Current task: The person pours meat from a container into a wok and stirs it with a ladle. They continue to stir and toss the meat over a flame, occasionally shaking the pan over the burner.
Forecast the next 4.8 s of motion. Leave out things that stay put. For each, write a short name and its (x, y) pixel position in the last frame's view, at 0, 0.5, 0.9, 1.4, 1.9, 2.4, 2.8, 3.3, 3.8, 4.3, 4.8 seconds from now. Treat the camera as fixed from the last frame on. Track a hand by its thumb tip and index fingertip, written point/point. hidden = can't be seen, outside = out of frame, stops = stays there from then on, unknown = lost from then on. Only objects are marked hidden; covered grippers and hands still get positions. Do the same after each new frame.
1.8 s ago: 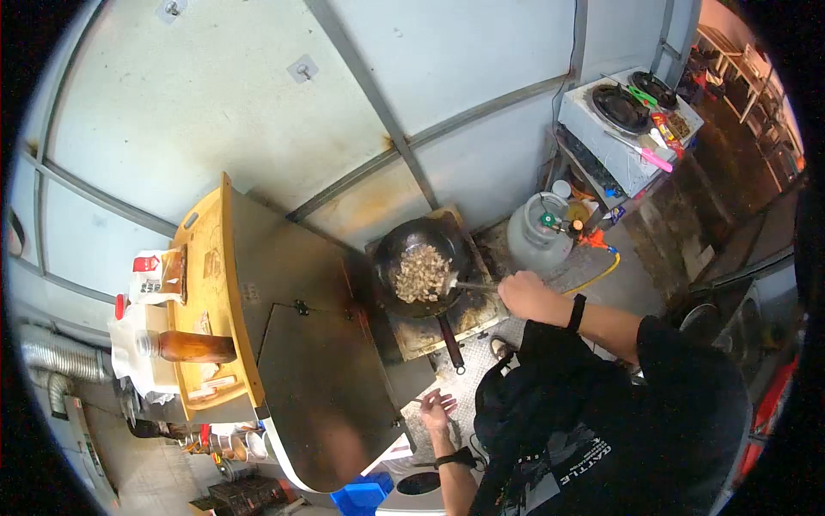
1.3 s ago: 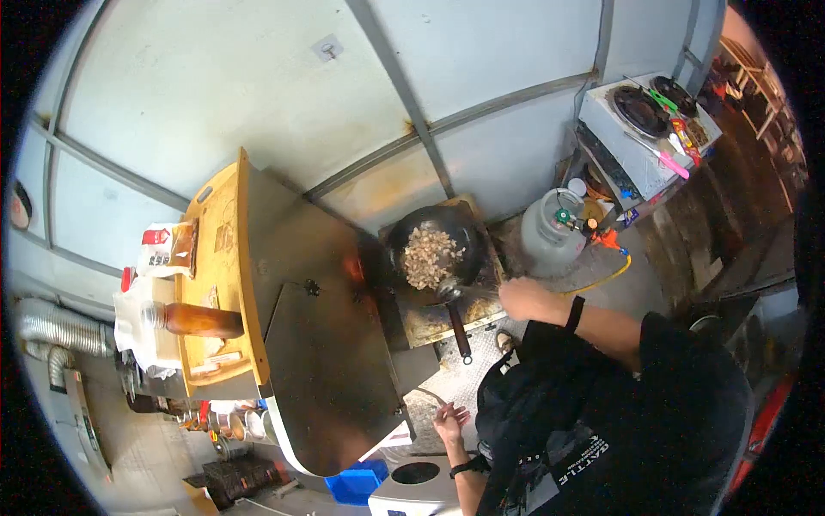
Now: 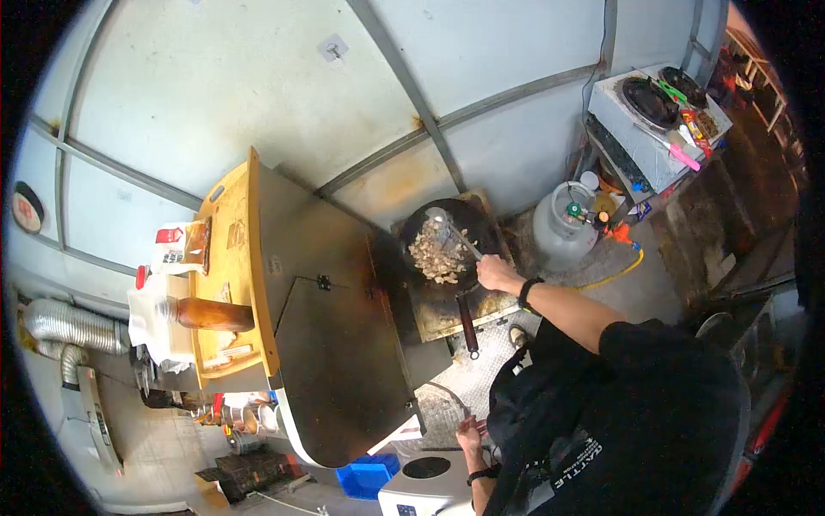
black wok with long handle: (447, 248) (447, 248) (447, 248) (447, 248) (442, 247) (433, 264) (432, 274) (434, 265) (439, 254) stops
long metal ladle: (462, 239) (475, 290) (481, 238) (466, 264) (487, 285) (474, 277) (478, 263) (473, 255) (488, 246) (468, 240) (474, 269)
left hand: (473, 418)/(475, 416) (472, 411)/(474, 410) (470, 410)/(472, 408) (458, 364)/(463, 366) (487, 320)/(482, 326) (481, 336)/(476, 352) (491, 354)/(488, 366) (490, 350)/(485, 363) (484, 321)/(479, 331) (452, 391)/(456, 390) (471, 412)/(475, 409)
right hand: (477, 273)/(484, 277) (518, 307)/(521, 304) (498, 270)/(508, 279) (494, 284)/(500, 283) (529, 293)/(537, 289) (519, 280)/(531, 276) (523, 273)/(535, 269) (518, 266)/(530, 262) (519, 268)/(531, 270) (488, 266)/(504, 277) (501, 286)/(515, 290)

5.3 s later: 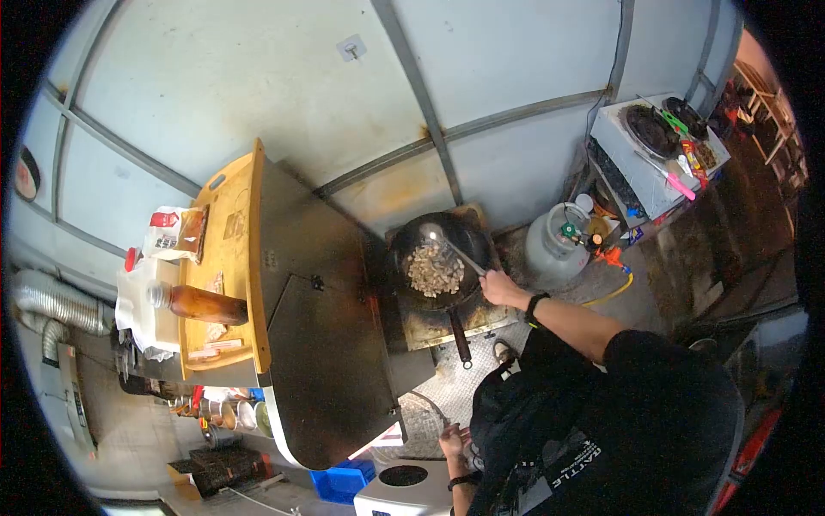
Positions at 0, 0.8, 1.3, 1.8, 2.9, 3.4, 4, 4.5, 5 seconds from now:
black wok with long handle: (440, 261) (440, 261) (435, 261) (434, 254) (438, 270) (440, 272) (435, 272) (442, 280) (433, 269)
long metal ladle: (460, 254) (472, 285) (478, 282) (484, 274) (455, 260) (477, 279) (486, 291) (485, 277) (471, 268)
left hand: (455, 425)/(459, 423) (461, 332)/(466, 338) (477, 328)/(473, 332) (469, 319)/(466, 328) (477, 358)/(472, 363) (472, 361)/(468, 367) (470, 350)/(466, 354) (478, 370)/(476, 377) (482, 366)/(479, 374)
right hand: (479, 280)/(491, 288) (505, 303)/(516, 301) (510, 290)/(521, 288) (519, 280)/(533, 278) (488, 281)/(499, 279) (507, 299)/(517, 296) (527, 315)/(540, 312) (529, 292)/(538, 286) (517, 286)/(527, 281)

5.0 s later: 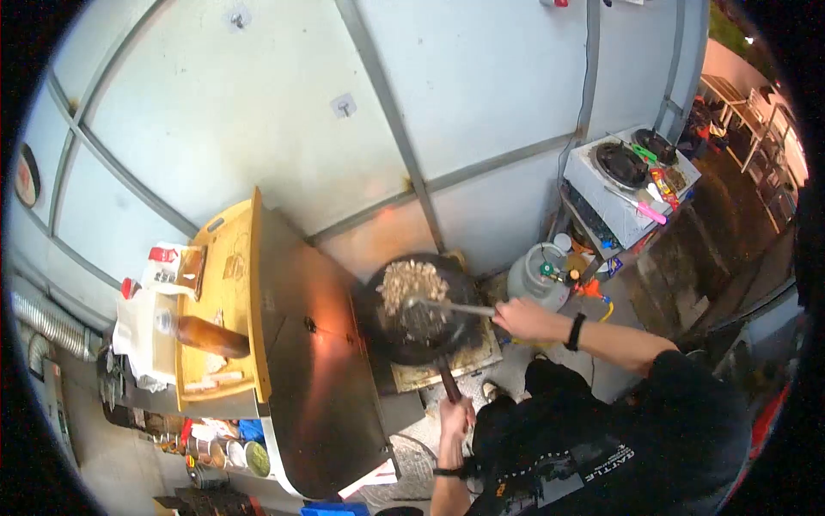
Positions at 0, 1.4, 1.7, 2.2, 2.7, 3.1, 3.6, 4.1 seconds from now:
long metal ladle: (454, 307) (452, 332) (461, 305) (449, 307) (455, 335) (461, 312) (444, 318) (457, 302)
left hand: (470, 398)/(467, 405) (422, 428)/(427, 425) (425, 425)/(429, 421) (432, 436)/(435, 433) (442, 433)/(445, 430) (439, 440)/(441, 438) (440, 435)/(442, 432) (441, 382)/(443, 385)
right hand: (498, 320)/(507, 316) (486, 348)/(496, 347) (480, 326)/(489, 332) (460, 328)/(471, 333) (491, 349)/(498, 348) (478, 343)/(487, 343) (473, 339)/(477, 340) (480, 330)/(487, 332)

